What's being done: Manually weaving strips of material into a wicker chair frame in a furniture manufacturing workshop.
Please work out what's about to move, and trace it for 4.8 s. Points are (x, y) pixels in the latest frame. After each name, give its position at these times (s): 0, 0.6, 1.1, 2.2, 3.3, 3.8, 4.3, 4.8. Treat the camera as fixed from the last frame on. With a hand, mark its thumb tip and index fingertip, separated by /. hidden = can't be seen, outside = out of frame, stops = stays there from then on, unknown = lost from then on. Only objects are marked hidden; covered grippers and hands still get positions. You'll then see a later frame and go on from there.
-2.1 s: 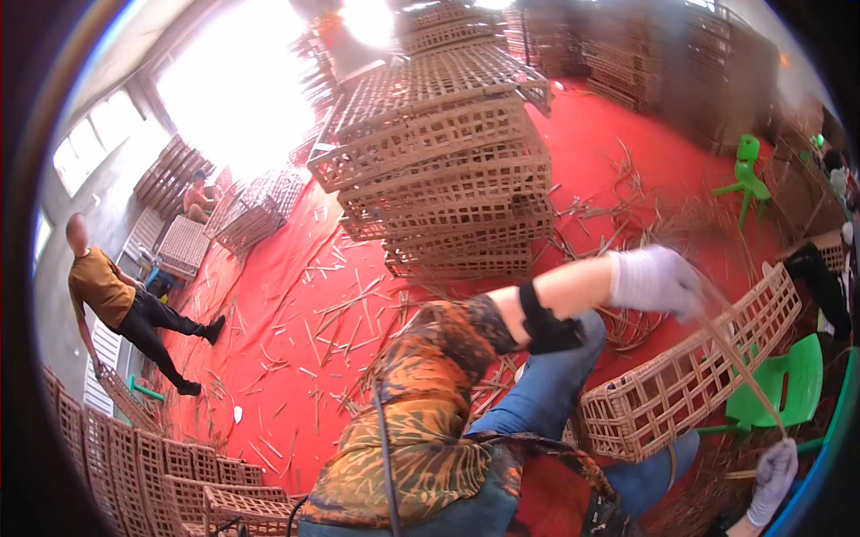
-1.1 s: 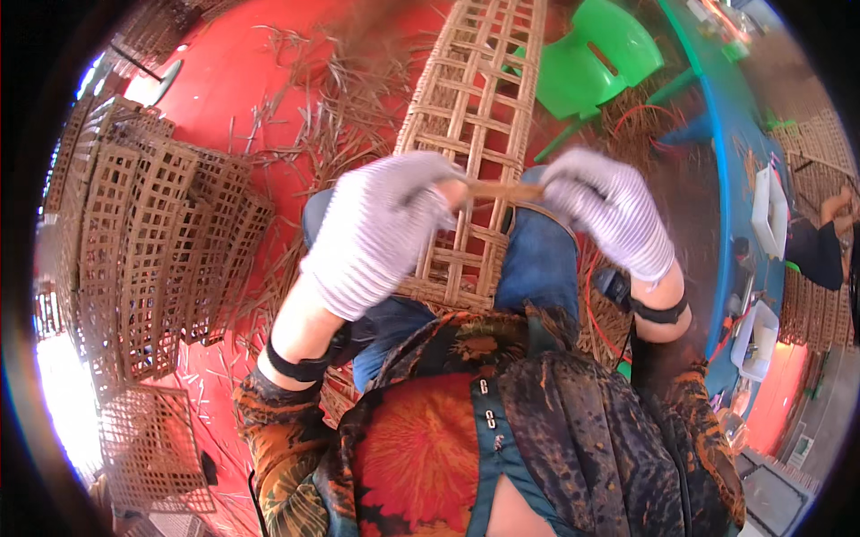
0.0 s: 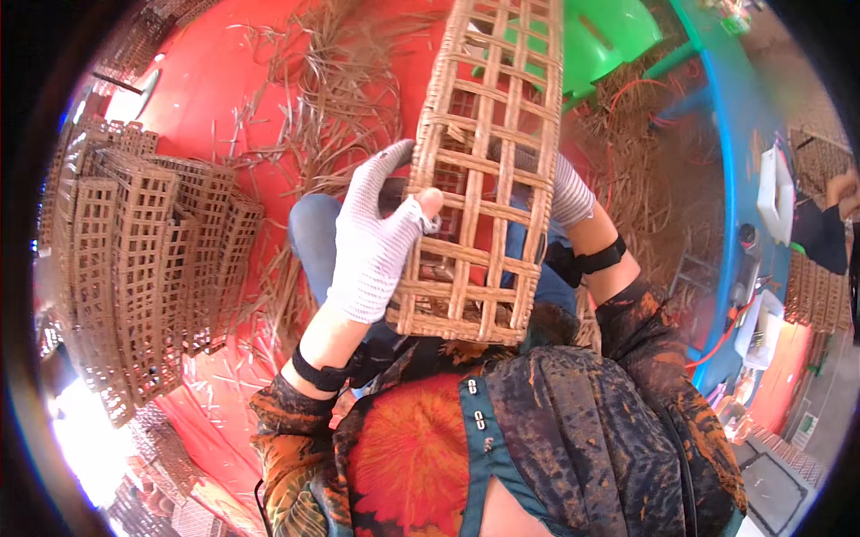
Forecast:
woven wicker frame: (486, 161) (509, 158) (506, 155) (531, 157) (498, 161) (498, 161) (500, 142) (498, 122)
long brown wicker strip: hidden hidden hidden hidden (434, 82) (414, 12) (404, 21) (395, 31)
left hand: (435, 201)/(407, 153) (482, 249)/(453, 175) (464, 244)/(442, 179) (457, 129)/(449, 98) (395, 58)/(402, 65) (366, 34)/(393, 31) (442, 130)/(448, 136) (456, 123)/(463, 129)
right hand: (503, 178)/(492, 154) (573, 145)/(546, 143) (562, 144)/(539, 134) (534, 135)/(516, 123) (549, 117)/(549, 111) (468, 27)/(445, 13) (449, 14)/outside (451, 45)/(426, 12)

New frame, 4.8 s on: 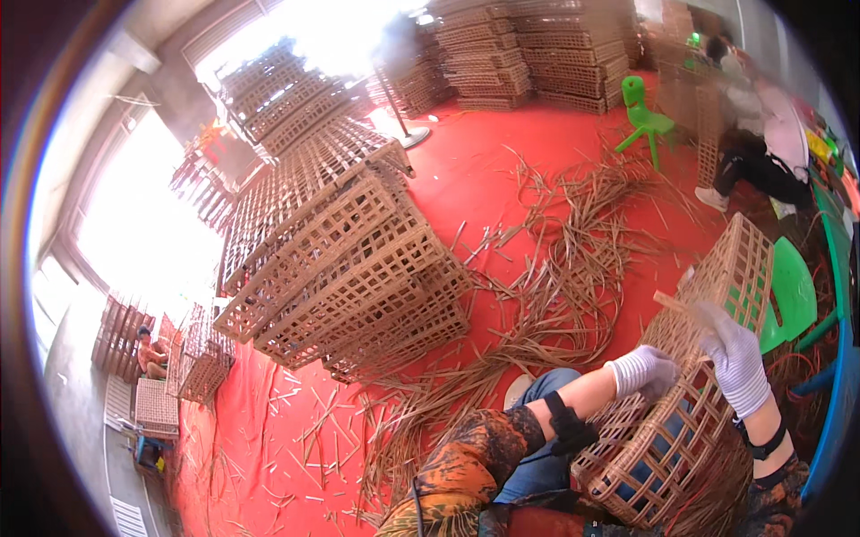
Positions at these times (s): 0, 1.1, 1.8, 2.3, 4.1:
woven wicker frame: (685, 376) (677, 405) (675, 414) (678, 404) (620, 378)
long brown wicker strip: (679, 309) (691, 353) (668, 358) (670, 320) (641, 465)
left hand: (667, 371)/(667, 377) (663, 370)/(664, 372) (666, 362)/(667, 355) (655, 364)/(661, 348) (608, 337)/(611, 326)
right hand: (701, 335)/(698, 306) (702, 340)/(680, 329) (681, 360)/(685, 349) (724, 373)/(717, 370) (652, 346)/(651, 331)

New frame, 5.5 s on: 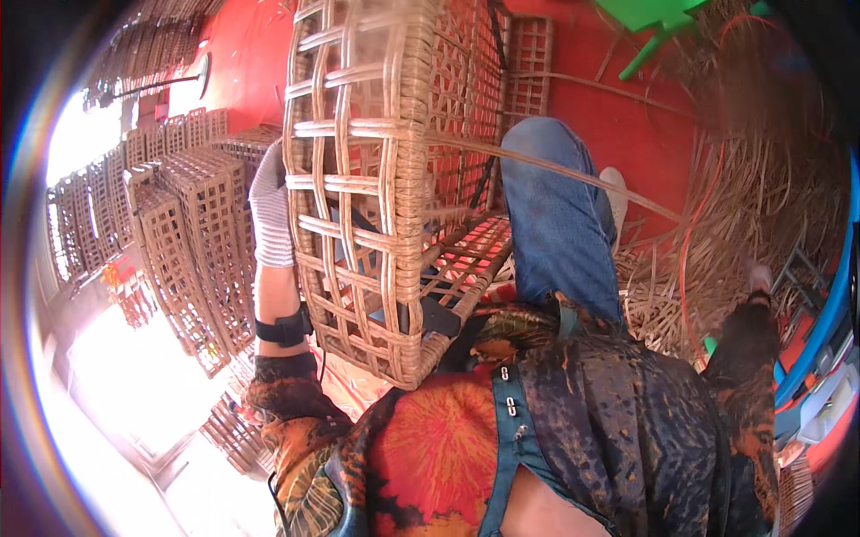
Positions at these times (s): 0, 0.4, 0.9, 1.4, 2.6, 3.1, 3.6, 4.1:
woven wicker frame: (390, 168) (403, 163) (439, 183) (447, 135) (367, 113) (394, 30) (453, 32) (464, 55)
long brown wicker strip: (564, 172) (566, 147) (566, 84) (564, 101) hidden (589, 164) (593, 113) (527, 195)
left hand: (304, 158)/(299, 130) (321, 147)/(320, 120) (346, 134)/(347, 111) (494, 382)/(483, 265) (408, 277)/(403, 214) (359, 263)/(358, 203) (323, 231)/(329, 180) (305, 249)/(301, 189)
right hand: (750, 244)/(763, 244) (447, 98)/(446, 70) (586, 88)/(587, 84) (585, 107)/(587, 107) (429, 103)/(415, 94) (405, 162)/(405, 147) (695, 193)/(696, 193) (636, 323)/(641, 324)

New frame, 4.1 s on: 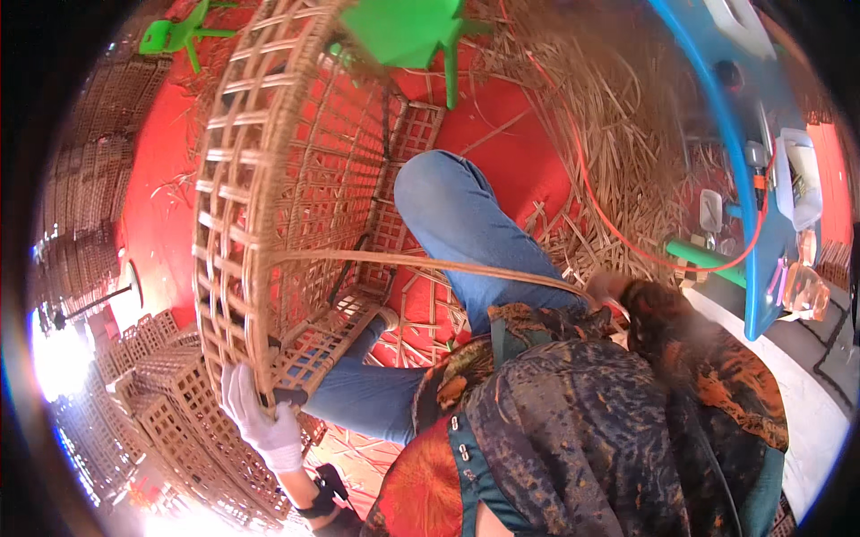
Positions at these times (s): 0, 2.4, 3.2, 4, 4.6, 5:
long brown wicker strip: (437, 264) (353, 291) (544, 82) (413, 68) (440, 172) (393, 217)
left hand: (270, 409)/(241, 367) (502, 182)/(462, 84) (388, 165)/(369, 148) (400, 172)/(332, 116) (444, 194)/(456, 174) (428, 258)/(400, 212)
right hand: (595, 302)/(600, 299) (631, 173)/(621, 146) unknown

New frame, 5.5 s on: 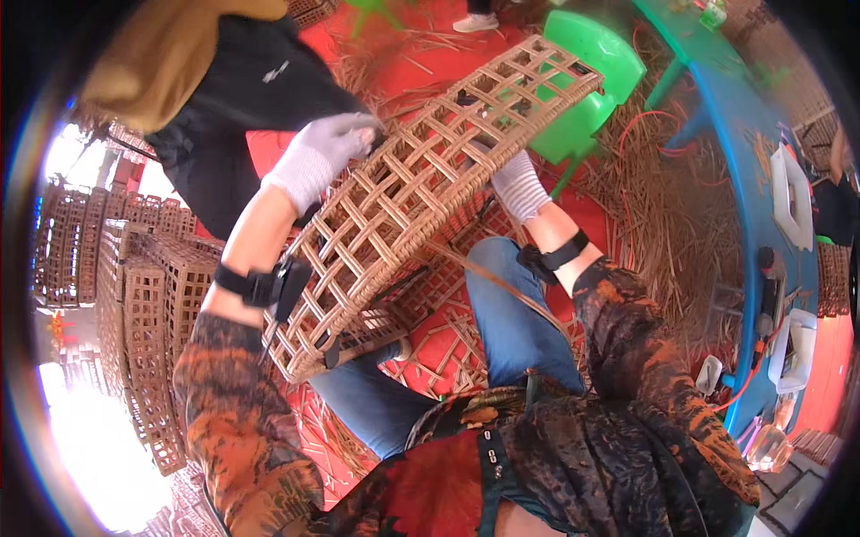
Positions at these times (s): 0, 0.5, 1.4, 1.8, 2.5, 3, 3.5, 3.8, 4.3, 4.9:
woven wicker frame: (423, 201) (440, 193) (436, 187) (425, 189) (450, 297) (512, 317) (532, 297) (533, 299) (538, 306) (530, 307)
long brown wicker strip: (504, 285) (508, 284) (502, 282) (475, 271) (554, 79) (610, 210) (565, 161) (577, 199) (571, 201) (581, 199)
left hand: (375, 137)/(377, 127) (420, 124)/(414, 115) (428, 102)/(428, 103) (370, 60)/(384, 60) (401, 318)/(386, 250) (436, 295)/(452, 266) (534, 201)/(548, 197) (544, 195)/(545, 205) (542, 196)/(547, 200) (529, 202)/(546, 193)
right hand: (478, 148)/(471, 158) (467, 139)/(458, 140) (471, 155)/(458, 139) (486, 114)/(487, 92) (553, 109)/(529, 116) (681, 169)/(652, 167) (591, 162)/(584, 144) (593, 175)/(579, 164) (575, 185)/(565, 175) (561, 186)/(555, 176)

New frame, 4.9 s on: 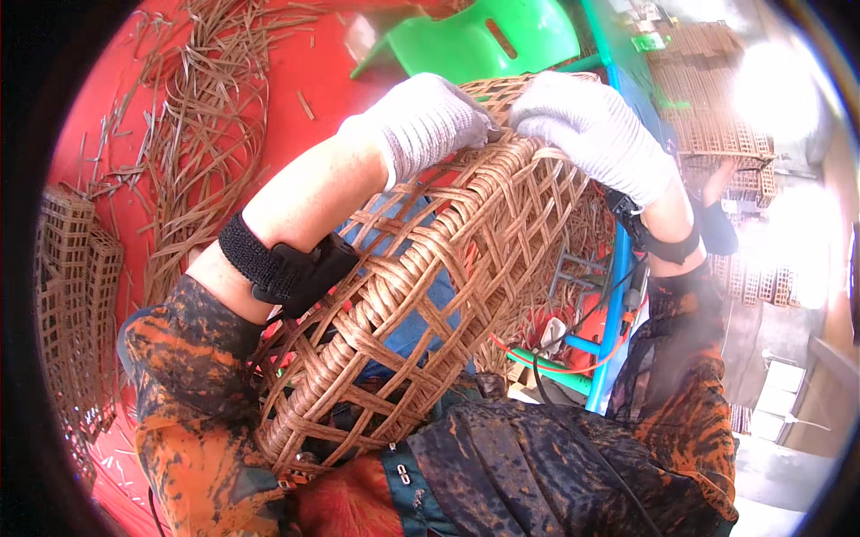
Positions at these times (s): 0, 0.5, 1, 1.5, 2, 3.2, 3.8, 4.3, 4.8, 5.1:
woven wicker frame: (430, 268) (429, 265) (440, 250) (448, 228) (465, 224) (503, 229) (512, 235) (489, 229) (498, 234) (496, 228)
long brown wicker strip: (548, 153) (548, 152) (515, 99) (483, 56) (492, 60) hidden hidden hidden hidden (435, 141)
left hand: (477, 138)/(491, 133) (483, 136)/(490, 135) (504, 131)/(484, 149) (465, 108)/(450, 127) (478, 108)/(465, 104) (486, 113)/(515, 112) (492, 124)/(526, 119) (496, 103)/(514, 99) (502, 117)/(510, 108) (491, 112)/(498, 100)
right hand: (536, 131)/(528, 118) (544, 122)/(536, 113) (652, 115)/(637, 88) (507, 172)/(498, 155) (466, 159)/(455, 136) unknown

